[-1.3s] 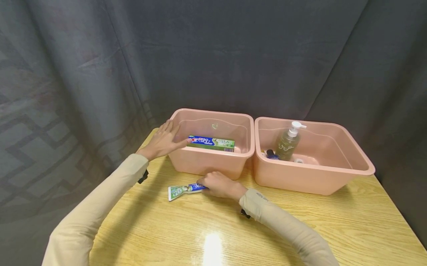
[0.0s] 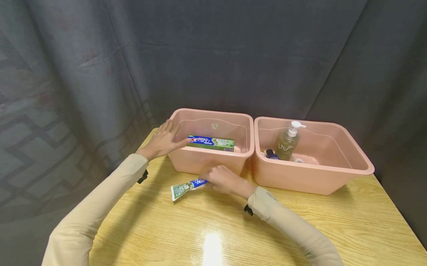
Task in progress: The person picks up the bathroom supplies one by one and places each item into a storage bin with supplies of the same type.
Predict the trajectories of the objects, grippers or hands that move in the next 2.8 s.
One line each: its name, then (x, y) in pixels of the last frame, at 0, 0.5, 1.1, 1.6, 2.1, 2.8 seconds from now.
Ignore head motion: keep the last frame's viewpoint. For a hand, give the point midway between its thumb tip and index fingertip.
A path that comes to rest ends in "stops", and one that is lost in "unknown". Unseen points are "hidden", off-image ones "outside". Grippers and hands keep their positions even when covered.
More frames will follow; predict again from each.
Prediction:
blue and green toothpaste tube: (190, 185) (192, 182) (197, 177) (201, 172) (204, 168) (208, 156)
right hand: (205, 184) (207, 180) (211, 175) (214, 172) (217, 166) (225, 156)

